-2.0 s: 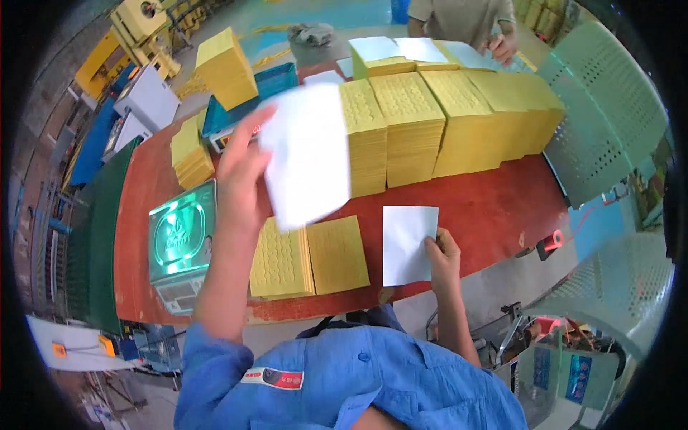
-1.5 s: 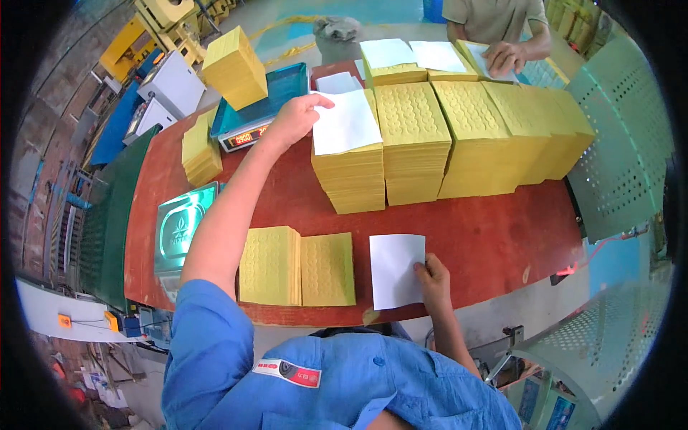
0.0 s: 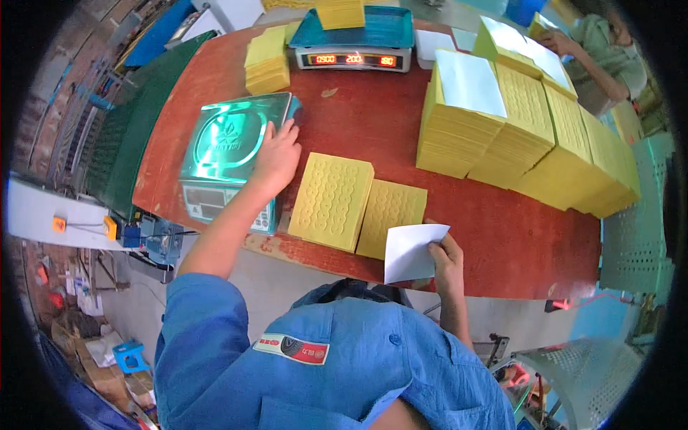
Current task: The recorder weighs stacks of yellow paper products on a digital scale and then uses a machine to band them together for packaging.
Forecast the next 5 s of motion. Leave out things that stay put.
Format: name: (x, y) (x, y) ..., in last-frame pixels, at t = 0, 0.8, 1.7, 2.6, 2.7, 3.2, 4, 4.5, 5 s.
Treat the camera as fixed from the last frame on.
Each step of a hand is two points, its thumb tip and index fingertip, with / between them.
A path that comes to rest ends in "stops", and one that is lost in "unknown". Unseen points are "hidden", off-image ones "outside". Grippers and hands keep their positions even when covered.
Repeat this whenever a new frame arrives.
tall stack of yellow paper: (457, 120) (457, 120) (457, 120) (439, 172) (436, 198) (423, 286) outside outside outside
white paper sheet: (470, 83) (470, 83) (470, 83) (420, 139) (413, 168) (412, 229) (415, 369) (413, 403) hidden
white paper sheet: (413, 253) (397, 250) (402, 225) (425, 277) (424, 298) (393, 306) outside outside outside
left hand: (293, 154)/(294, 151) (344, 170)/(355, 155) (404, 133)/(416, 117) (459, 118)/(448, 115) (462, 148)/(449, 143) (463, 221)/(476, 189) (433, 428)/(441, 423) (435, 419)/(430, 417) (428, 420)/(425, 414)
right hand: (432, 248)/(428, 228) (421, 249)/(421, 232) (423, 233)/(420, 221) (442, 276)/(434, 259) (439, 297)/(430, 281) (403, 310)/(403, 291) outside outside outside

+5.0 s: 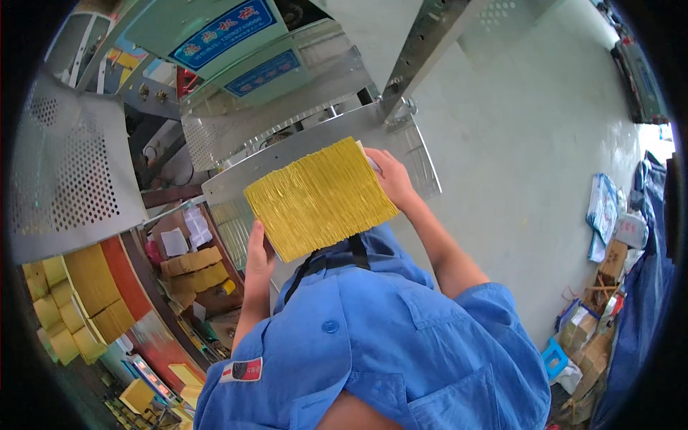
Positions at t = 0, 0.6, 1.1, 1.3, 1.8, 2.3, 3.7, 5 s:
tall stack of yellow paper: (320, 199) (319, 201) (323, 201) (322, 200) (324, 181) (337, 195) (318, 180) (313, 122)
white paper sheet: (371, 163) (364, 154) (363, 152) (363, 151) hidden hidden hidden hidden
left hand: (256, 222)/(272, 212) (259, 224)/(271, 212) (265, 223)/(272, 206) (266, 220)/(273, 206) (308, 237)/(288, 210) (319, 241)/(300, 221) (257, 187)/(276, 175) (261, 137)/(271, 124)
right hand: (375, 171)/(363, 151) (362, 167)/(356, 152) (363, 163)/(355, 150) (365, 159)/(357, 154) (382, 149)/(374, 144) (389, 160)/(383, 155) (373, 156)/(361, 143) (364, 101)/(349, 88)

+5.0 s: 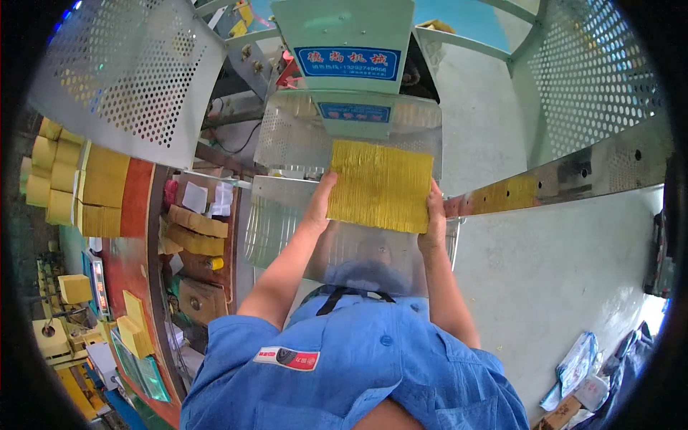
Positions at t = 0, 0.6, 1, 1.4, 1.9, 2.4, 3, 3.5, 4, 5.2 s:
tall stack of yellow paper: (381, 186) (381, 177) (359, 174) (375, 174) (368, 238) (371, 238) (368, 241) (368, 240) (369, 246) (418, 318)
red plastic band: hidden (383, 165) (363, 165) (380, 164) (369, 229) (372, 228) (370, 233) (369, 237) (370, 244) (405, 314)
left hand: (333, 173)/(345, 165) (342, 166)/(351, 160) (327, 168)/(343, 162) (340, 165)/(355, 163) (303, 244)/(307, 233) (322, 234)/(322, 232) (324, 239)/(321, 237) (313, 219)/(328, 222) (321, 225)/(331, 230) (403, 264)/(408, 264)
right hand: (431, 195)/(424, 175) (433, 184)/(423, 173) (390, 184)/(396, 168) (414, 190)/(420, 173) (429, 246)/(425, 242) (418, 233)/(416, 226) (420, 243)/(420, 237) (417, 234)/(412, 231) (421, 245)/(418, 241) (439, 336)/(436, 323)

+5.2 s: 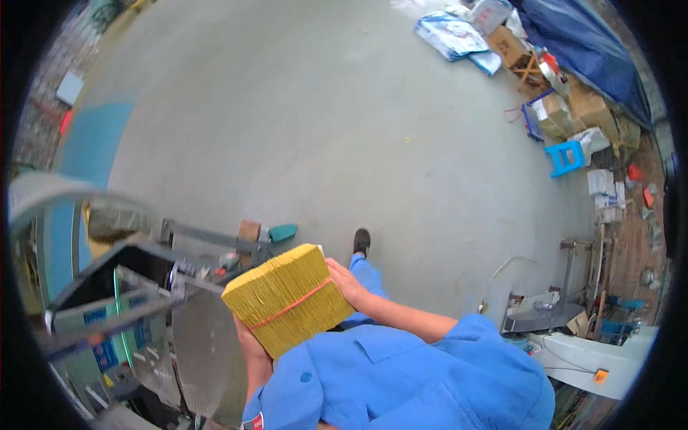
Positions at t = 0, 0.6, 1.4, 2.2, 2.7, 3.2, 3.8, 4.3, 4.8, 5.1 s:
tall stack of yellow paper: (288, 300) (327, 144) (340, 97) (336, 85) (336, 85) (336, 85) hidden hidden hidden hidden
red plastic band: (291, 305) (325, 157) (339, 105) (334, 96) (334, 96) hidden hidden hidden hidden hidden
left hand: (235, 312)/(244, 299) (279, 141)/(292, 144) (318, 91)/(325, 99) (318, 109)/(314, 119) (329, 98)/(334, 103) (301, 152)/(304, 153) (419, 290)/(415, 285) (369, 375)/(365, 373) outside outside
right hand: (324, 267)/(314, 265) (360, 136)/(347, 139) (360, 103)/(354, 107) (352, 120)/(355, 120) (337, 104)/(333, 106) (325, 87)/(326, 95) (349, 245)/(352, 247) (316, 363)/(321, 362) (292, 429)/(297, 426) (256, 422)/(259, 419)

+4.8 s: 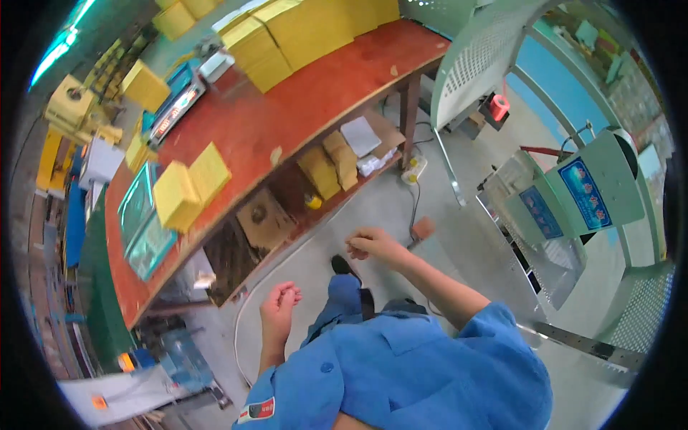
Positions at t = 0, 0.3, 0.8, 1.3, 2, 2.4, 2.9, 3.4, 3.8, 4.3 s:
left hand: (290, 291)/(294, 286) (275, 167)/(282, 166) (305, 226)/(310, 229) (335, 194)/(340, 199) (364, 137)/(366, 139) (365, 135)/(368, 139) (368, 136)/(366, 139) (367, 137)/(368, 139) (366, 146)/(364, 135) (368, 138)/(369, 140)
right hand: (351, 241)/(347, 245) (367, 173)/(364, 177) (374, 145)/(386, 144) (379, 143)/(383, 148) (379, 145)/(382, 142) (374, 147)/(373, 138) stops

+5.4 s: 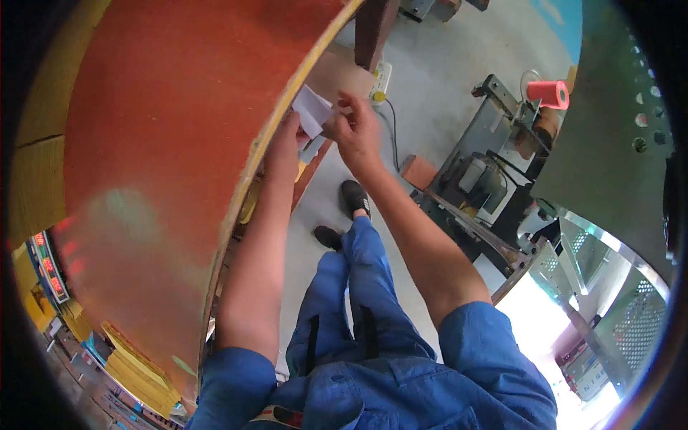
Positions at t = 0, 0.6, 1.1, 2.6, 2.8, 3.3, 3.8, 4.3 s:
tall stack of yellow paper: (36, 188) (36, 188) (36, 188) (36, 188) (36, 188) (36, 162) (74, 307) (139, 417)
white paper sheet: (308, 112) (336, 206) hidden hidden hidden hidden hidden hidden
white paper sheet: (318, 109) (373, 188) outside (122, 198) (118, 219) (104, 211) (223, 363) (255, 336)
left hand: (300, 114)/(304, 114) (361, 229)/(356, 223) outside unknown
right hand: (335, 116)/(336, 97) (388, 203)/(381, 203) outside/(250, 426) (128, 147)/(122, 142) (119, 155)/(115, 156) (104, 155)/(94, 156) (221, 338)/(206, 330) (264, 350)/(241, 329)

